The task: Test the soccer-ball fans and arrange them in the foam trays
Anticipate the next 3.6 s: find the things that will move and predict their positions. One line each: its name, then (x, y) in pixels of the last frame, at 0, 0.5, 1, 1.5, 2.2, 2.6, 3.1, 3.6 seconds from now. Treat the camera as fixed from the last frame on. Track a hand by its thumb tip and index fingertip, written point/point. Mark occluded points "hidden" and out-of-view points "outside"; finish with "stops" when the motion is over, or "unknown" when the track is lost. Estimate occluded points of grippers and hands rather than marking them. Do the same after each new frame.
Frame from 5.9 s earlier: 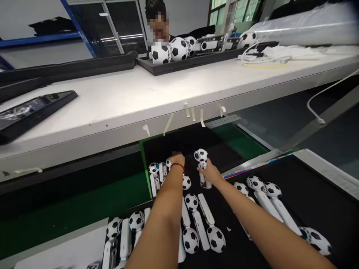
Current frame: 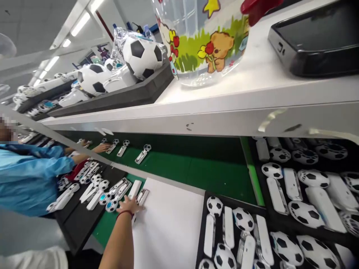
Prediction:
soccer-ball fan with blue center and clear handle: (140, 200) (150, 208) (285, 253) outside outside outside outside hidden
soccer-ball fan with white handle: (132, 193) (154, 224) outside outside outside outside outside hidden
black foam tray: hidden hidden hidden outside outside outside (355, 188) (316, 181)
left hand: (140, 206)/(136, 200) (155, 220)/(153, 220) outside/(311, 258) outside outside outside/(191, 266) outside (151, 231)/(147, 214)

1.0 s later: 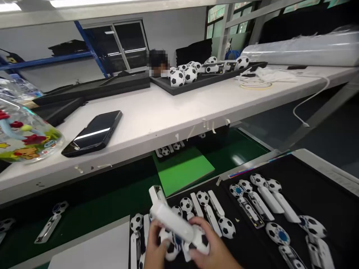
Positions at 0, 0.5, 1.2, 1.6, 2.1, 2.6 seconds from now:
soccer-ball fan with blue center and clear handle: (164, 220) outside outside outside outside hidden
soccer-ball fan with white handle: (182, 228) outside outside outside outside hidden
black foam tray: hidden (192, 154) (192, 154) (192, 154) (187, 165) (175, 169)
left hand: (169, 226)/(166, 213) outside outside outside outside outside
right hand: (191, 248)/(187, 219) outside (257, 256)/(254, 240) (211, 184)/(205, 176) (190, 177)/(186, 176) (168, 191)/(167, 186)

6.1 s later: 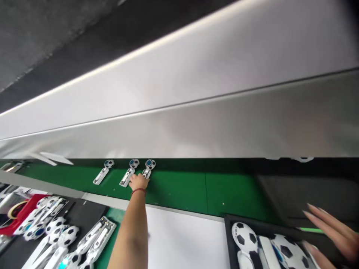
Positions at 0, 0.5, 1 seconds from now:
soccer-ball fan with blue center: (148, 169) (158, 185) hidden
soccer-ball fan with blue center: (130, 173) (146, 181) hidden
left hand: (148, 179)/(142, 177) (158, 198)/(154, 190) unknown

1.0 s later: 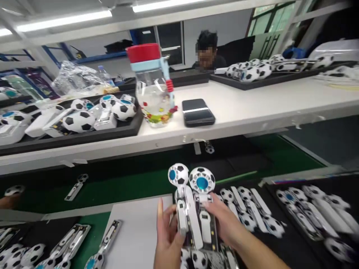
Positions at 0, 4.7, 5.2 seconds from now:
soccer-ball fan with blue center: (204, 205) (120, 257) (120, 257)
soccer-ball fan with blue center: (182, 200) (104, 249) (104, 249)
soccer-ball fan with light-up handle: hidden (118, 180) (134, 183)

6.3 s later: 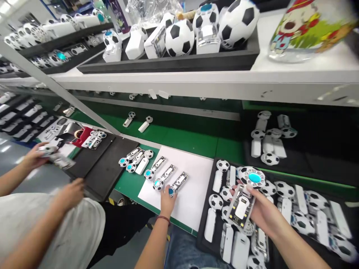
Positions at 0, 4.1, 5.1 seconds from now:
soccer-ball fan with light-up handle: (246, 197) (312, 258) outside
soccer-ball fan with white handle: hidden (241, 227) outside
left hand: (175, 193)/(169, 185) (246, 224)/(238, 195) outside/(328, 255)
right hand: (245, 187)/(239, 182) outside/(318, 266) outside

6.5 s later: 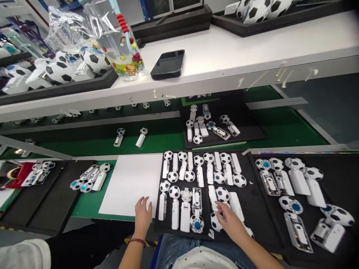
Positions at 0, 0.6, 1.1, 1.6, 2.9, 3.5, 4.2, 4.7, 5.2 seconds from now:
soccer-ball fan with blue center and clear handle: (197, 211) (194, 209) (194, 219) (194, 219) (203, 196) (194, 211) (188, 204) (184, 200) hidden
soccer-ball fan with white light-up handle: (141, 137) (141, 137) (141, 137) (141, 137) (141, 137) (155, 133) (135, 134) (147, 127) (169, 163)
soccer-ball fan with blue center and clear handle: (119, 137) (119, 137) (119, 137) (119, 137) (119, 137) (119, 137) (119, 137) (146, 127) hidden
left hand: (150, 203)/(149, 197) (165, 216)/(168, 204) (178, 192)/(177, 185) (169, 231)/(176, 222) (157, 140)/(156, 137) (164, 140)/(164, 141) (146, 144)/(146, 145) (155, 135)/(154, 136) unknown
right hand: (216, 211)/(215, 201) (192, 208)/(201, 198) (182, 198)/(184, 187) (183, 195)/(185, 186) (204, 199)/(217, 197) (189, 224)/(197, 216) (190, 190)/(198, 191) (194, 184)/(201, 181) (180, 169)/(181, 168)

